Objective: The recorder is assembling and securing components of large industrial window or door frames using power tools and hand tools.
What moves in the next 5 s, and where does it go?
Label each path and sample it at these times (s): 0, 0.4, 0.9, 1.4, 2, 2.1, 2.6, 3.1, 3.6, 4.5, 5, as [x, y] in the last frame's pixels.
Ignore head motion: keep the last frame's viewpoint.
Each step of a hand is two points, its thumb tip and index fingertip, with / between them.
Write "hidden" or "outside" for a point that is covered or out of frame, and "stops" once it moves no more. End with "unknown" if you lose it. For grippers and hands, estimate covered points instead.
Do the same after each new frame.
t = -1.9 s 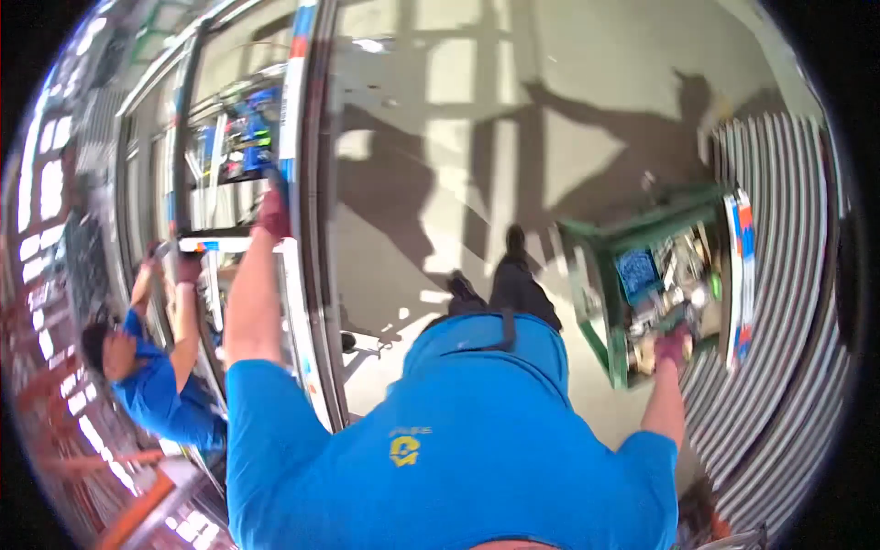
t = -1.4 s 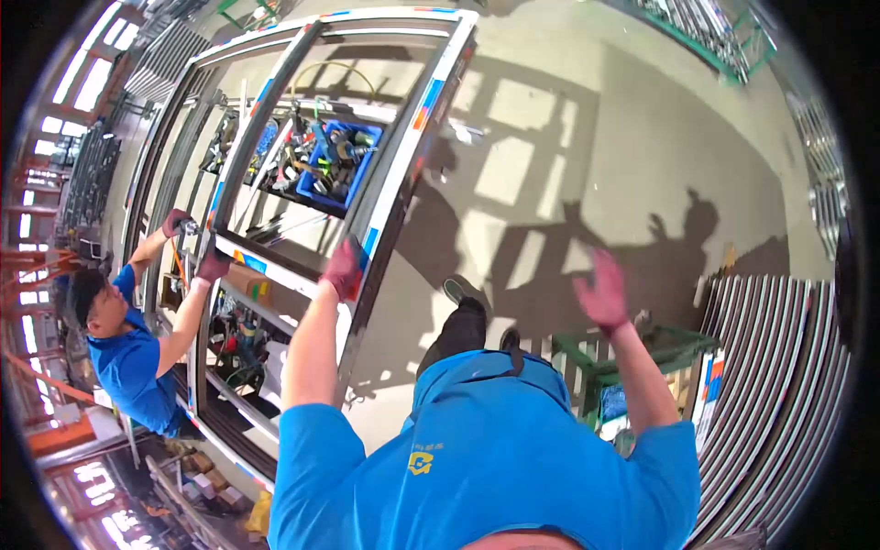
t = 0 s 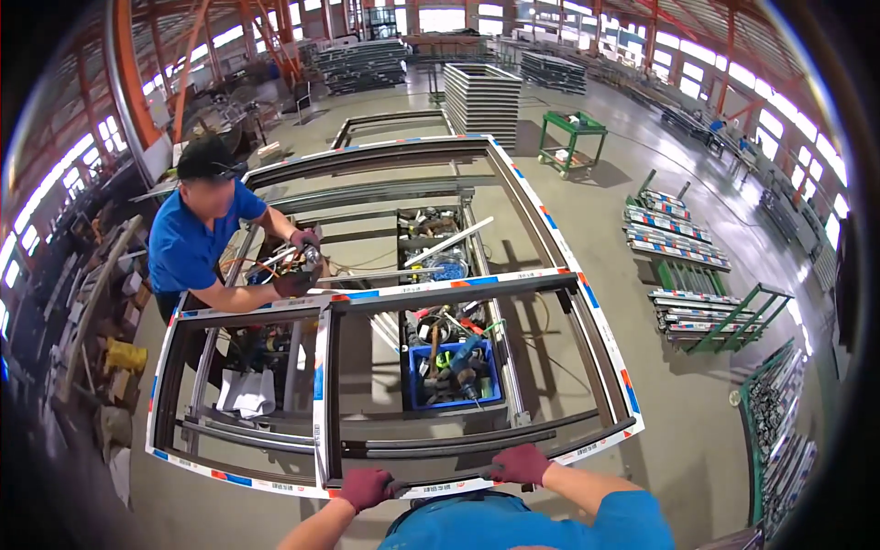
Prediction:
long dark grey profile strip: [461, 477] [480, 468] [484, 470] [519, 424] [382, 395] [383, 396] [370, 385] stops
left hand: [396, 490]/[386, 483] [398, 486]/[389, 478] [401, 486]/[399, 475] [396, 475]/[387, 453] [379, 494]/[371, 483] [380, 492]/[371, 479] [371, 503]/[366, 494] [373, 496]/[365, 488] [373, 490]/[367, 483] [372, 496]/[364, 492] [373, 497]/[365, 492]
right hand: [490, 482]/[503, 470] [493, 476]/[504, 458] [514, 480]/[518, 456] [568, 441]/[573, 418] [387, 401]/[396, 392] [378, 398]/[382, 391] [364, 385]/[364, 380] [463, 408]/[465, 390] [477, 381]/[480, 363] [477, 285]/[486, 262] [474, 294]/[483, 270]

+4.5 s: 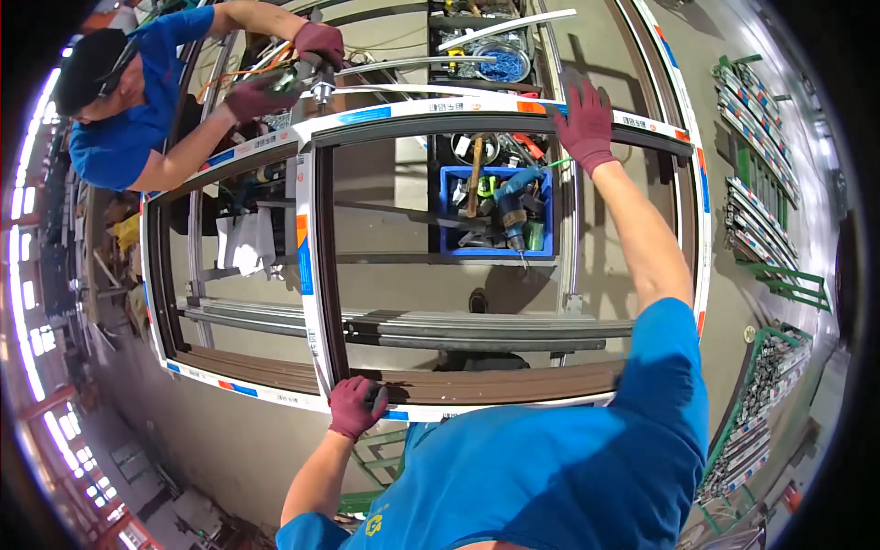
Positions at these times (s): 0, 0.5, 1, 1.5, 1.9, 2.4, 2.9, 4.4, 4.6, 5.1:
long dark grey profile strip: [506, 124] [506, 124] [506, 124] [504, 122] [497, 117] [494, 124] [477, 145] [374, 211] [380, 203] [380, 203]
left hand: [386, 394]/[376, 390] [387, 395]/[378, 390] [385, 391]/[378, 383] [388, 392]/[379, 386] [390, 391]/[380, 382] [394, 393]/[382, 381] [393, 389]/[381, 378] [396, 405]/[384, 389] [390, 398]/[381, 387] [380, 378]/[373, 372]
right hand: [553, 105]/[573, 75] [546, 117]/[568, 86] [526, 95]/[551, 71] [463, 116]/[446, 102] [465, 119]/[450, 103] [435, 137]/[427, 127] [490, 160]/[468, 137] [368, 224]/[369, 214] [397, 245]/[389, 227] [571, 369]/[584, 340]

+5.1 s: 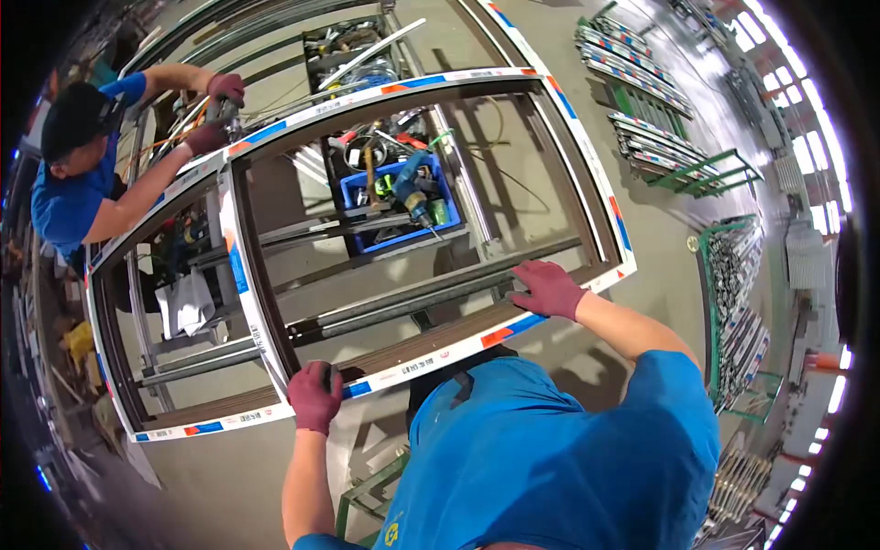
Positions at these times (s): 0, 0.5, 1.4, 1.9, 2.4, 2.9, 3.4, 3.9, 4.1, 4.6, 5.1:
left hand: [336, 375]/[327, 371] [340, 359]/[329, 359] [584, 278]/[562, 261] [577, 277]/[553, 267] [525, 87]/[502, 103] [496, 92]/[487, 113] [524, 97]/[511, 111] [537, 93]/[528, 101] [549, 92]/[541, 101] [558, 90]/[538, 109] [557, 87]/[539, 105]
right hand: [515, 299]/[515, 270] [520, 299]/[524, 277] [636, 293]/[633, 285] [644, 261]/[640, 257] [654, 252]/[653, 253] [643, 199]/[642, 200] [556, 42]/[548, 39] [438, 56]/[427, 59] [409, 104]/[402, 109] [386, 164]/[386, 162] [382, 164]/[383, 164]

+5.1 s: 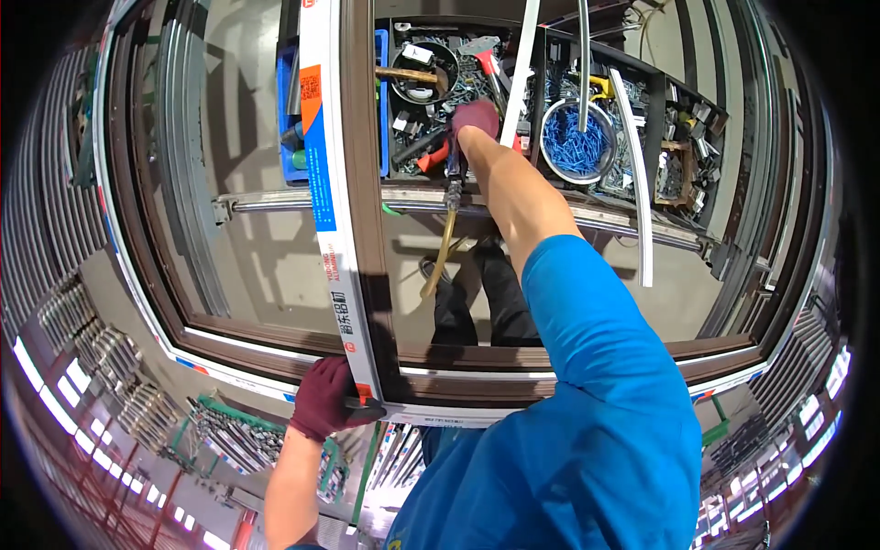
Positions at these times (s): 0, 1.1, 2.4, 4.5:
steel hammer with red grip: [499, 96] [478, 106] [415, 433] [507, 117]
left hand: [375, 418]/[353, 376] [379, 403]/[361, 360] [378, 344]/[355, 335] [380, 395]/[347, 337]
right hand: [442, 115]/[448, 118] [508, 123]/[503, 132] [440, 442]/[446, 426] [482, 172]/[482, 159]

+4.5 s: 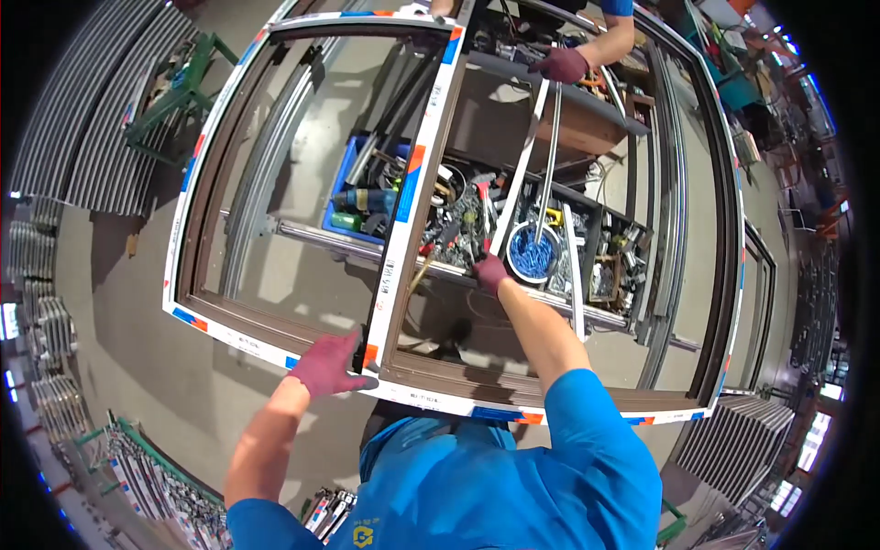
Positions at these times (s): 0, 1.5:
steel hammer with red grip: [487, 227] [429, 257]
left hand: [365, 390]/[351, 337] [311, 342]/[296, 314]
right hand: [462, 267]/[463, 260] [457, 382]/[465, 365]

